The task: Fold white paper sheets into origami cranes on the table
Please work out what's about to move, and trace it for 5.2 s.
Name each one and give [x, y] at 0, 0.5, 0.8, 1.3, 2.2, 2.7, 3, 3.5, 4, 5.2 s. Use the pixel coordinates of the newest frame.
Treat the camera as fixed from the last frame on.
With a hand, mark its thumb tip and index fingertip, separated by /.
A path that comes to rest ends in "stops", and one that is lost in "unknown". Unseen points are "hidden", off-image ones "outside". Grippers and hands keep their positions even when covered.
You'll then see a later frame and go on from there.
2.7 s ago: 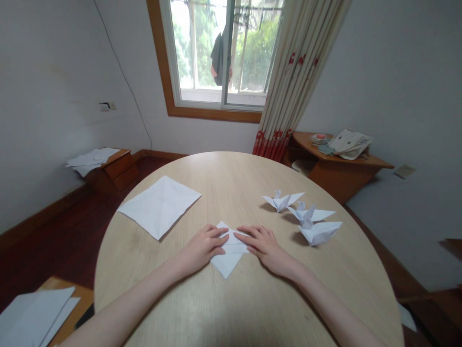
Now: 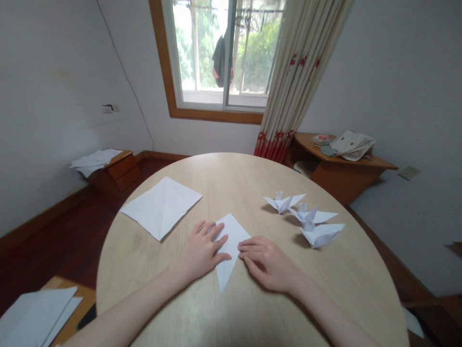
folded white origami paper: [228, 247] [230, 239] [234, 239] [238, 243] [239, 249] stops
left hand: [231, 257]/[228, 238] [227, 248]/[227, 242] [221, 244]/[227, 243] [225, 248]/[231, 248] [228, 252]/[233, 252] [232, 264]/[230, 256] [231, 255]/[229, 255] [230, 249]/[231, 250] [229, 248]/[232, 248] [229, 252]/[229, 246]
right hand: [245, 257]/[235, 262] [245, 261]/[236, 268] [244, 264]/[233, 271] [244, 265]/[233, 269] [241, 260]/[234, 255] [240, 254]/[237, 258] [241, 250]/[237, 255] [240, 248]/[237, 253] stops

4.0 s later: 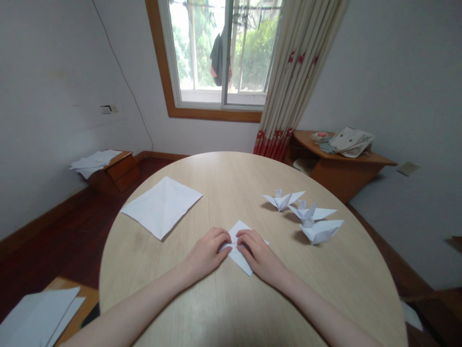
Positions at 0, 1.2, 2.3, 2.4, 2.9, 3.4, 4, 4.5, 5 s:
folded white origami paper: [240, 247] [240, 247] [240, 247] [240, 247] [240, 247] [239, 246] [237, 243] [234, 242] [233, 240]
left hand: [230, 246]/[232, 246] [230, 250]/[230, 244] [226, 252]/[234, 244] [226, 252]/[233, 244] [224, 252]/[229, 249] [215, 248]/[225, 248] [220, 245]/[227, 247] [220, 234]/[227, 243] [225, 243]/[230, 245]
right hand: [241, 245]/[238, 249] [243, 247]/[238, 247] [247, 247]/[235, 247] [248, 248]/[232, 248] [245, 254]/[228, 245] [237, 255]/[228, 246] [236, 260]/[230, 245] [241, 257]/[233, 252] [243, 253]/[231, 246]

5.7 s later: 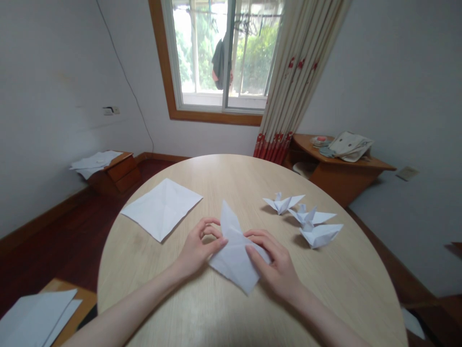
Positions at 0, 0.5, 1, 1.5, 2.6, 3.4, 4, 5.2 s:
folded white origami paper: [235, 254] [233, 262] stops
left hand: [226, 238]/[220, 226] [226, 243]/[223, 224] [223, 252]/[227, 243] [224, 257]/[230, 249] [229, 303]/[235, 254] [230, 300]/[234, 253] [230, 294]/[234, 255] [223, 245]/[229, 229]
right hand: [249, 247]/[244, 247] [244, 247]/[243, 250] [243, 249]/[239, 244] [241, 253]/[231, 250] [244, 309]/[228, 250] [244, 306]/[231, 248] [240, 286]/[231, 248] [246, 251]/[234, 236]

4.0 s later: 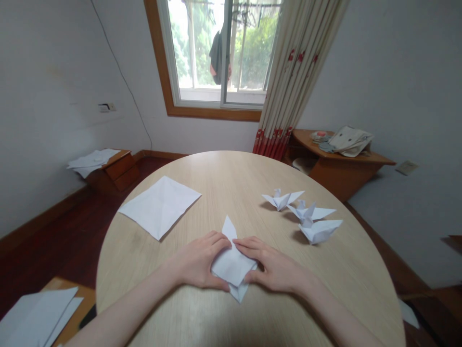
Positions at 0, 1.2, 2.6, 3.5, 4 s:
left hand: [228, 290]/[233, 252] [222, 242]/[228, 227] [222, 252]/[229, 247] [223, 248]/[224, 252] [224, 247]/[219, 249]
right hand: [239, 283]/[230, 245] [244, 248]/[232, 234] [240, 251]/[229, 245] [242, 251]/[238, 258] [242, 251]/[238, 255]

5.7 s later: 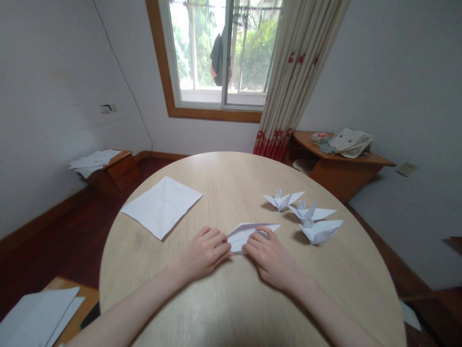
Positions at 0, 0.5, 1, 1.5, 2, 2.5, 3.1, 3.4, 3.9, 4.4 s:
left hand: [233, 253]/[227, 252] [234, 254]/[231, 254] [231, 252]/[231, 252] [231, 256]/[231, 258] [231, 260]/[235, 261] [226, 262]/[233, 258] [224, 263]/[233, 256] [220, 257]/[226, 257] [220, 254]/[228, 248] [221, 255]/[231, 248]
right hand: [256, 254]/[247, 258] [258, 254]/[248, 257] [246, 248]/[245, 255] [248, 248]/[241, 250] [257, 253]/[237, 248] [251, 254]/[238, 250] [252, 253]/[238, 249] [252, 251]/[236, 245] [249, 255]/[232, 245] [251, 258]/[232, 247]

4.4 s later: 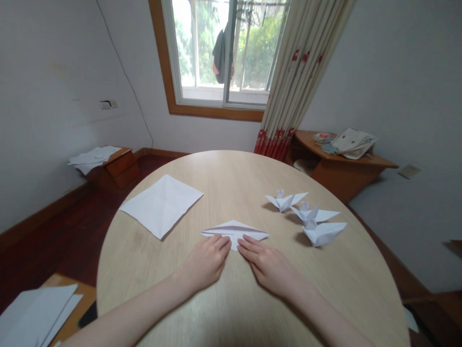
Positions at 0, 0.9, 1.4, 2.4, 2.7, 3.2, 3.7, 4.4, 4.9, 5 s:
left hand: [221, 255]/[232, 249] [224, 252]/[227, 251] [225, 250]/[226, 254] [227, 241]/[234, 225] [228, 243]/[234, 227] [224, 244]/[232, 230] [226, 249]/[232, 232] [229, 248]/[232, 229] [229, 253]/[234, 239] [229, 253]/[235, 240]
right hand: [252, 259]/[232, 248] [260, 252]/[250, 249] [250, 252]/[237, 251] [246, 242]/[236, 227] [247, 244]/[231, 226] [254, 250]/[230, 230] [244, 246]/[230, 230] [244, 245]/[232, 228] [242, 248]/[232, 235] [241, 251]/[232, 237]

